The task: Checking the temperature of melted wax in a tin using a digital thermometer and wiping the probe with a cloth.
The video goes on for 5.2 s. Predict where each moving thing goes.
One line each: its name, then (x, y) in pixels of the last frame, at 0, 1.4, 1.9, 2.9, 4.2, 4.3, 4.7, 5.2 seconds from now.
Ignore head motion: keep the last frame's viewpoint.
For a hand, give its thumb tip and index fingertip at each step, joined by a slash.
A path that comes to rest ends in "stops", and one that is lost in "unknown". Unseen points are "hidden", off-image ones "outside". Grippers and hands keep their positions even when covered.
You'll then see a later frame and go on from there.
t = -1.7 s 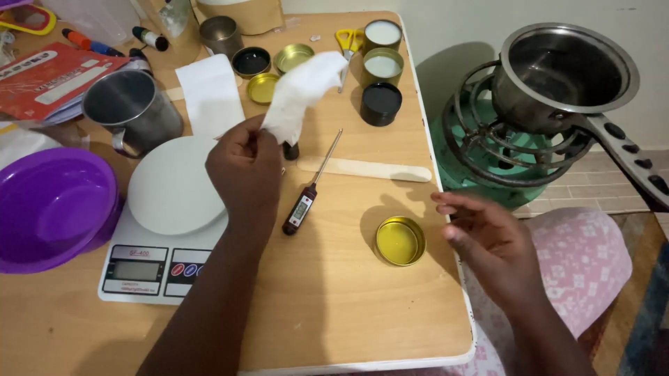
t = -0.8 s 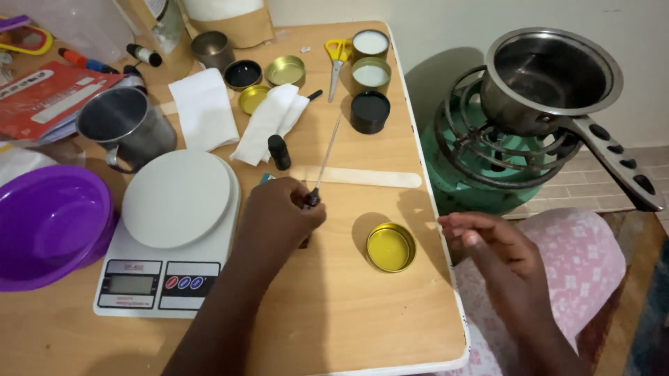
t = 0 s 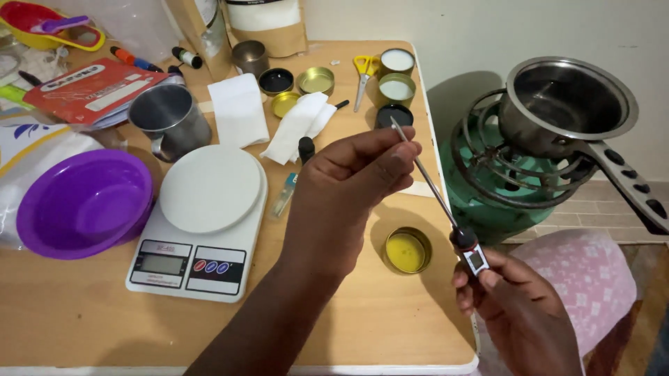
digital probe thermometer: (460, 235) (489, 209) (466, 216) (461, 216) (467, 219) (466, 221) (520, 241) (513, 240)
left hand: (408, 153)/(412, 137) (404, 267)/(406, 215) (401, 275)/(407, 235) (402, 276)/(407, 234) (401, 278)/(408, 228) (400, 277)/(408, 228) (393, 199)/(388, 188) (345, 153)/(349, 163)
right hand: (488, 277)/(466, 256) (519, 202)/(526, 185) (490, 207)/(498, 198) (485, 214)/(498, 203) (492, 216)/(505, 202) (491, 217)/(500, 203) (584, 250)/(585, 219) (564, 238)/(567, 223)

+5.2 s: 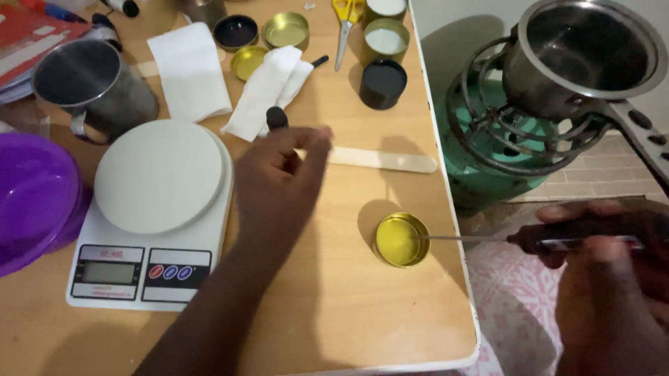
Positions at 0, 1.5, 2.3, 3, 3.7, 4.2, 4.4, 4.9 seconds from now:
crumpled white tissue: (268, 90) (301, 55) (345, 76) (346, 81) (352, 85) (356, 95) (356, 103) (367, 123)
digital probe thermometer: (535, 238) outside (656, 56) (645, 57) (641, 59) (646, 60) outside outside
left hand: (322, 133)/(329, 144) (278, 130)/(273, 133) (317, 140)/(319, 138) (321, 143)/(321, 139) (326, 144)/(326, 142) (325, 147)/(327, 143) (322, 150)/(321, 144) (328, 152)/(331, 145)
right hand: (600, 236)/(602, 215) outside outside outside outside outside outside outside

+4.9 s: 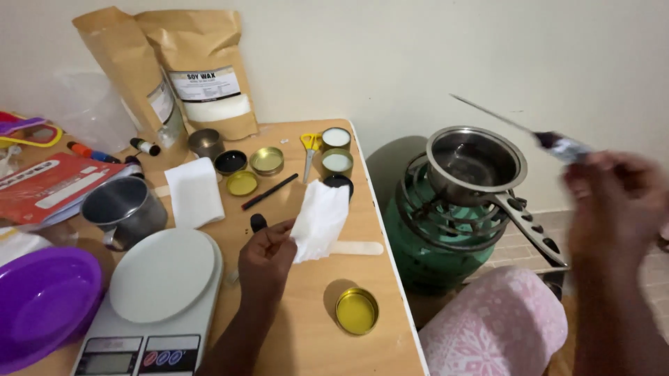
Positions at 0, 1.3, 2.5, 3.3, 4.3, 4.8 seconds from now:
crumpled white tissue: (319, 219) (285, 222) (330, 251) (282, 232) (213, 204) (213, 208)
digital probe thermometer: (544, 138) (336, 257) (336, 259) (349, 258) (361, 258) (304, 280)
left hand: (293, 241)/(295, 236) (270, 235)/(266, 225) (309, 245)/(311, 238) (273, 241)/(267, 238) (194, 223)/(183, 202) (202, 223)/(190, 204)
right hand: (594, 155)/(612, 161) (370, 271)/(371, 254) (364, 276)/(360, 260) (388, 268)/(384, 253) (395, 256)/(395, 239) (375, 253)/(370, 245)

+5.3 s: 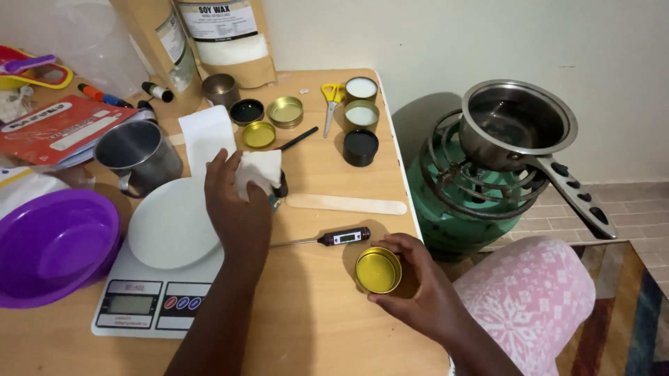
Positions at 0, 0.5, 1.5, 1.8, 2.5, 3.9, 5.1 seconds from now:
crumpled white tissue: (258, 171) (259, 185) stops
digital probe thermometer: (327, 239) (327, 239) (330, 228) (325, 217) (335, 215) stops
gold tin of melted wax: (377, 270) (391, 262) (382, 267) (378, 265) (377, 271) (375, 274) (378, 261)
left hand: (246, 188)/(238, 153) (269, 190)/(277, 166) (335, 231)/(350, 221) (329, 218)/(335, 204) (330, 208)/(332, 198) stops
right hand: (369, 299)/(386, 239) (380, 294)/(406, 228) (374, 293)/(396, 238) (370, 292)/(386, 238) (368, 297)/(385, 240) (376, 300)/(379, 239) (372, 289)/(389, 223)

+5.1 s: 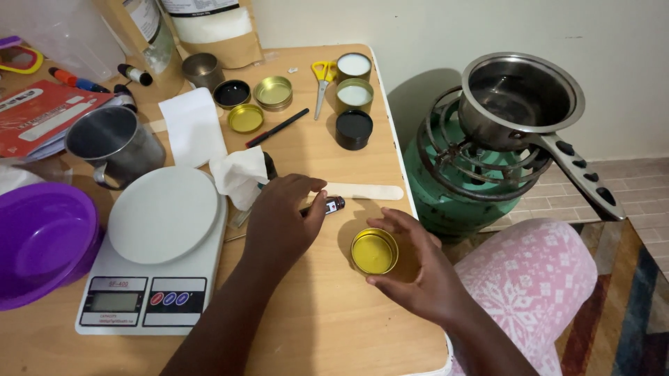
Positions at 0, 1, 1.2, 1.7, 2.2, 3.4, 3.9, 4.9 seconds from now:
left hand: (321, 195)/(323, 186) (320, 195)/(323, 185) (330, 193)/(331, 191) (382, 288)/(398, 222) (383, 288)/(396, 210) (302, 181)/(327, 211) stops
right hand: (369, 281)/(385, 211) (472, 263)/(453, 192) (453, 230)/(462, 199) (474, 227)/(452, 217) (472, 225)/(450, 214) (363, 289)/(373, 219) (364, 283)/(370, 212) (364, 284)/(381, 213)

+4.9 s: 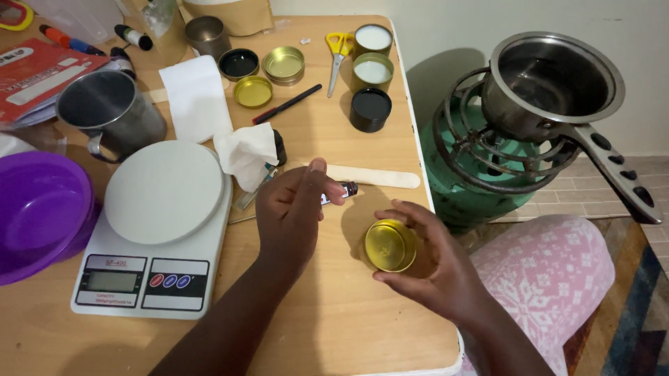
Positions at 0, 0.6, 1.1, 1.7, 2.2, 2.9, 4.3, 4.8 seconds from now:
left hand: (316, 162)/(340, 201) (314, 161)/(340, 199) (312, 162)/(338, 200) (328, 166)/(324, 159) (267, 161)/(308, 209) (274, 154)/(316, 202) (405, 281)/(408, 188) (317, 166)/(354, 190)
right hand: (375, 278)/(398, 203) (377, 275)/(394, 202) (403, 289)/(430, 183) (494, 208)/(511, 205) (388, 290)/(404, 201) (378, 283)/(400, 191) (484, 211)/(475, 188) (373, 279)/(390, 199)

